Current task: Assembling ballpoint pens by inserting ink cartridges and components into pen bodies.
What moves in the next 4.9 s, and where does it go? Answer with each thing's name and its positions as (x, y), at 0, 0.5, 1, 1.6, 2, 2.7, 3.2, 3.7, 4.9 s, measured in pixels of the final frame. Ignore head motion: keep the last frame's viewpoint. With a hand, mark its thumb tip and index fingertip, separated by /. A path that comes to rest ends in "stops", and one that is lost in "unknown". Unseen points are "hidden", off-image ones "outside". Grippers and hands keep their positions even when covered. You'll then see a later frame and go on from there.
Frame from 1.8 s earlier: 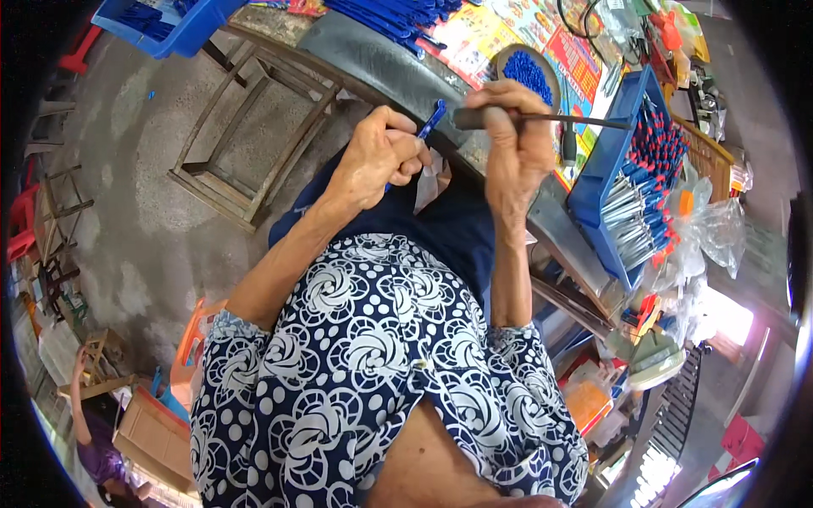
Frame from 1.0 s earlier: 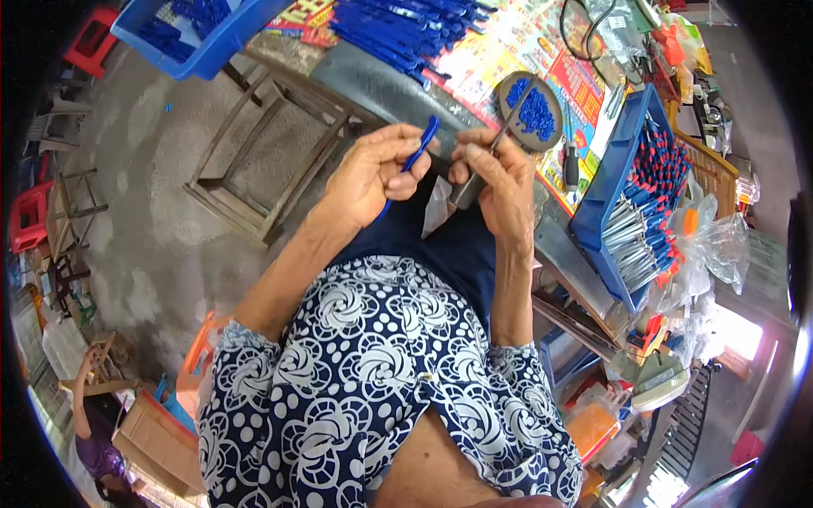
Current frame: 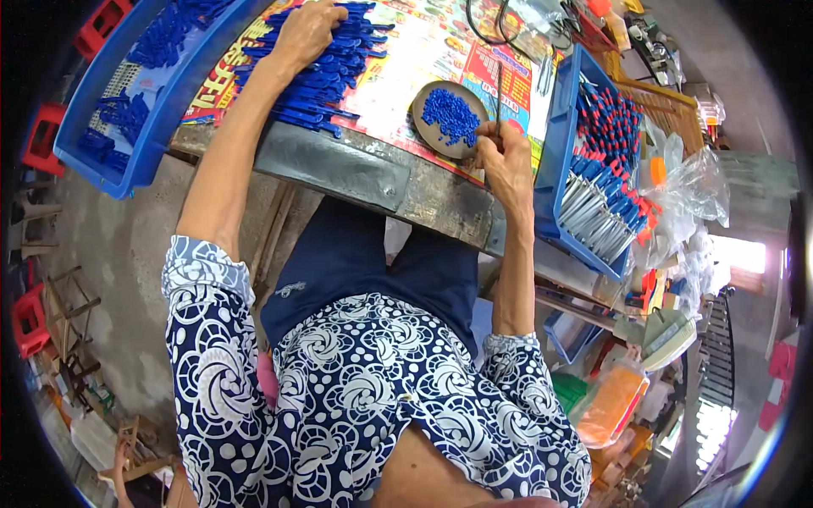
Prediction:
metal file tool with dark handle: (498, 127) (459, 124) (446, 128) (466, 112) (479, 115) (456, 125) (453, 138) (452, 145) (429, 149)
blue plastic pen body: hidden hidden hidden hidden hidden (366, 144) (400, 155) (405, 162) (352, 201)
left hand: (330, 26)/(335, 25) (323, 32)/(334, 20) (277, 58)/(282, 46) (157, 94)/(155, 89) (168, 91)/(159, 86) (381, 115)/(387, 111) (406, 159)/(412, 150) (414, 168)/(416, 162) (358, 202)/(357, 183)
right hand: (484, 139)/(480, 135) (458, 139)/(460, 133) (450, 139)/(460, 138) (461, 130)/(463, 131) (460, 123)/(457, 127) (440, 124)/(435, 124) (425, 147)/(423, 149) (426, 153)/(423, 155) (410, 159)/(399, 146)

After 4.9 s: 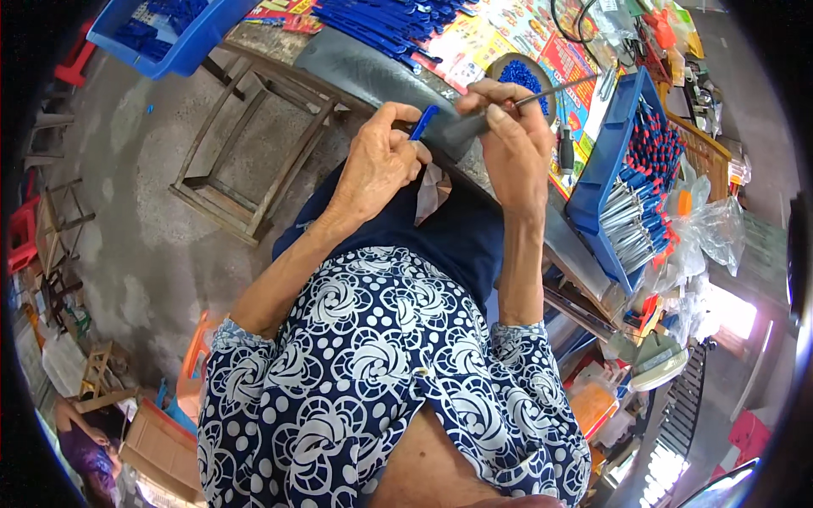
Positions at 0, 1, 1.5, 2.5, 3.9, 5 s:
metal file tool with dark handle: (516, 107) (583, 123) (533, 103) (539, 116) (552, 112) (500, 116)
blue plastic pen body: hidden hidden hidden hidden outside (427, 136)
left hand: (421, 141)/(421, 123) (423, 118)/(425, 114) (395, 21)/(401, 20) outside outside (441, 111)/(458, 110)
right hand: (495, 110)/(485, 95) (569, 114)/(564, 104) (528, 115)/(530, 113) (536, 114)/(544, 116) (528, 113)/(529, 116) (464, 126)/(460, 128)

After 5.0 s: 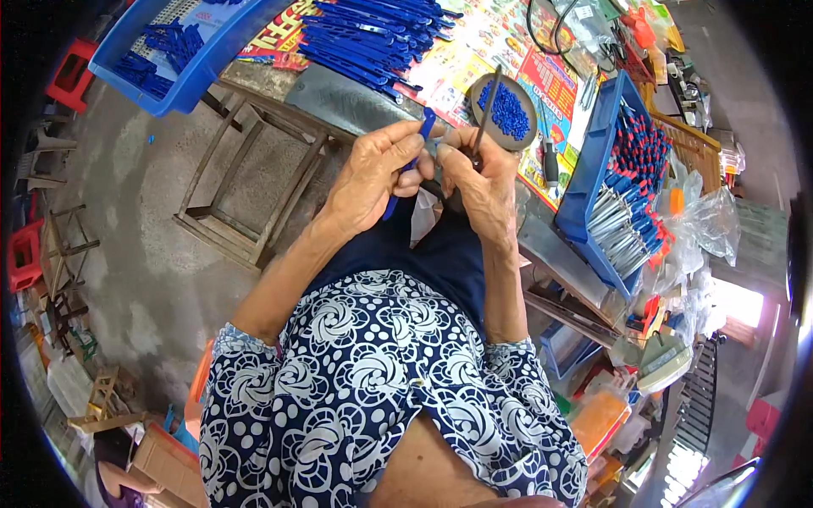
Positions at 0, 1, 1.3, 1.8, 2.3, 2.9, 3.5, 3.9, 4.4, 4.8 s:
metal file tool with dark handle: (478, 137) (472, 148) (472, 147) (489, 128) (483, 135) (552, 137) (514, 113) (501, 106) (502, 112) (529, 112)
blue plastic pen body: (410, 163) (424, 162) (424, 159) (399, 168) (400, 166) (397, 173) hidden hidden hidden hidden
left hand: (421, 137)/(439, 135) (433, 168)/(433, 162) (428, 163)/(429, 160) (403, 173)/(397, 153) (401, 174)/(389, 146) (405, 159)/(400, 142) (368, 90)/(371, 85) (379, 8)/(387, 4) (401, 3)/(413, 3) outside
right hand: (444, 150)/(442, 152) (442, 156)/(438, 166) (441, 154)/(439, 163) (464, 132)/(454, 122) (432, 134)/(430, 122) (531, 126)/(526, 118) (510, 124)/(512, 122) (504, 118)/(511, 122) (507, 124)/(516, 128) (521, 121)/(524, 122)

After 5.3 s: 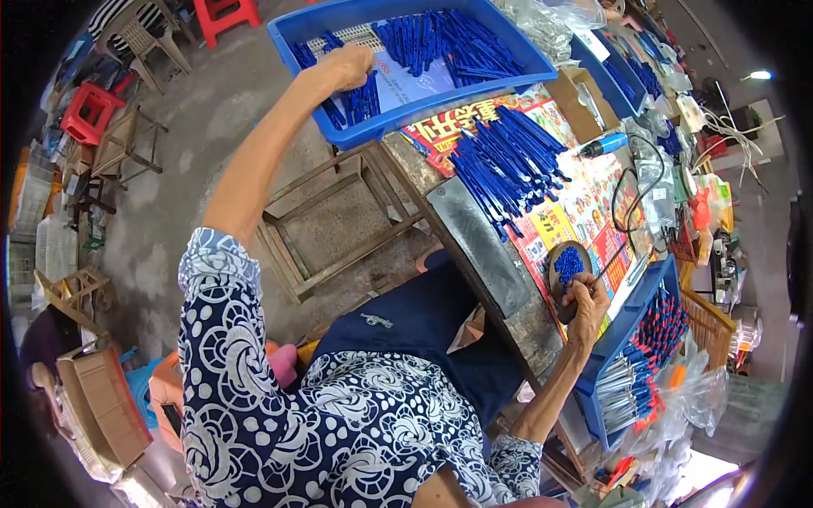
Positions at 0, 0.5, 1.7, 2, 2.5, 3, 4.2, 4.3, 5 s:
metal file tool with dark handle: (594, 282) (588, 280) (592, 286) (596, 275) (586, 267) (575, 271) (561, 271) (561, 270) (556, 280)
blue plastic pen body: hidden hidden (443, 64) (507, 205) (540, 262) (527, 267) (526, 271) (527, 271) (524, 281)
left hand: (356, 73)/(364, 73) (366, 88)/(356, 74) (445, 70)/(437, 68) (533, 191)/(535, 185) (538, 275)/(547, 262) (525, 278)/(538, 260) (521, 282)/(533, 272) (523, 282)/(534, 271) (520, 293)/(534, 281)
right hand: (579, 281)/(577, 280) (571, 281)/(571, 278) (577, 283)/(576, 277) (572, 267)/(580, 260) (556, 269)/(567, 260) (549, 271)/(558, 269) (542, 269)/(546, 266) (542, 269)/(545, 266) (536, 277)/(539, 270)

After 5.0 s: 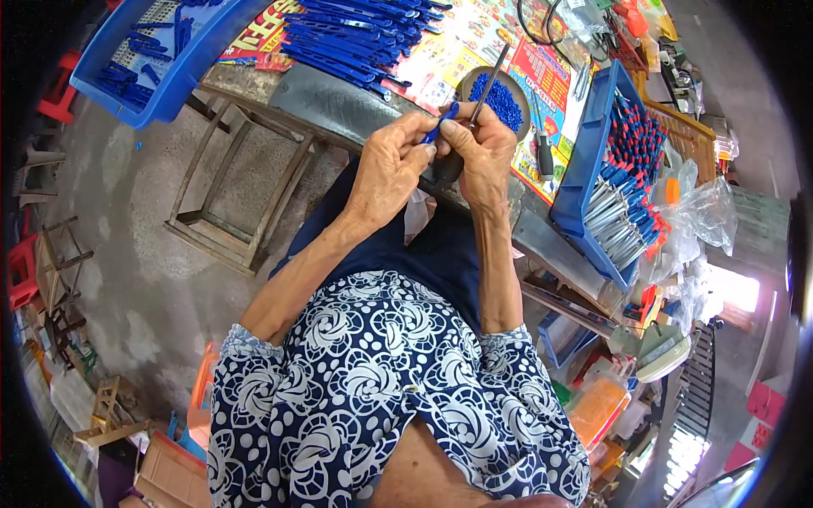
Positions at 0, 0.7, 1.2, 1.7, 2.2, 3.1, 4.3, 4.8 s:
metal file tool with dark handle: (474, 117) (528, 117) (479, 118) (497, 171) (519, 130) (498, 102) (507, 93) (509, 95)
blue plastic pen body: (432, 135) (391, 136) (375, 176) (375, 179) (371, 177) hidden hidden hidden
left hand: (433, 150)/(445, 129) (397, 118)/(403, 115) (385, 173)/(379, 151) (378, 183)/(365, 167) (377, 177)/(373, 162) (354, 41)/(355, 36) outside/(663, 506) unknown
right hand: (446, 123)/(448, 114) (502, 118)/(499, 111) (439, 125)/(442, 110) (422, 152)/(427, 137) (493, 121)/(490, 110) (495, 114)/(498, 109) (498, 104)/(505, 109) (502, 108)/(505, 111)

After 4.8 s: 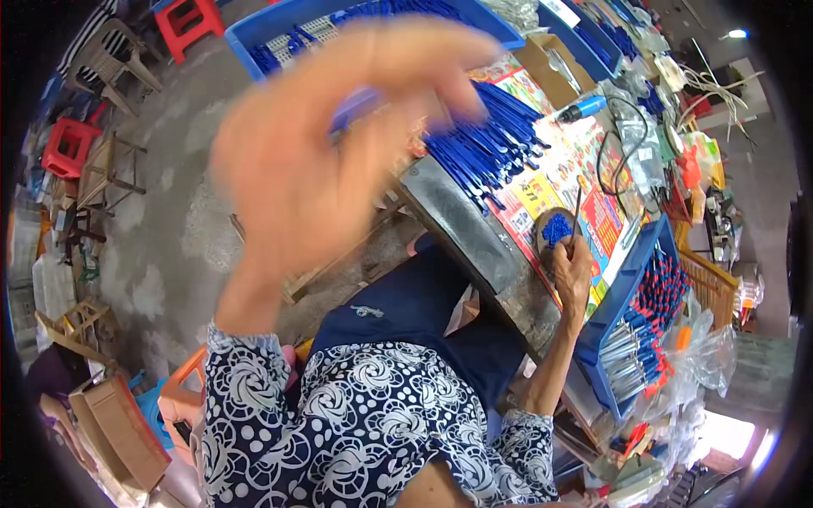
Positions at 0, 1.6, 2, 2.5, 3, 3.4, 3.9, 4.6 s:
metal file tool with dark handle: (573, 235) (583, 237) (578, 255) (564, 249) (558, 251) (557, 253) (550, 251) (528, 251)
blue plastic pen body: hidden hidden (520, 246) (519, 251) (512, 256) (510, 259) (506, 261) (463, 265)
left hand: (417, 64)/(445, 38) (468, 144)/(463, 144) (509, 265)/(524, 242) (513, 263)/(523, 249) (507, 269)/(518, 245) (505, 270)/(519, 249) (501, 271)/(513, 256) (461, 273)/(460, 262)
right hand: (564, 245)/(566, 248) (562, 238)/(559, 234) (550, 251)/(558, 245) (534, 254)/(545, 245) (529, 257)/(543, 248) (530, 257)/(541, 251) (525, 257)/(533, 253) (499, 249)/(507, 240)

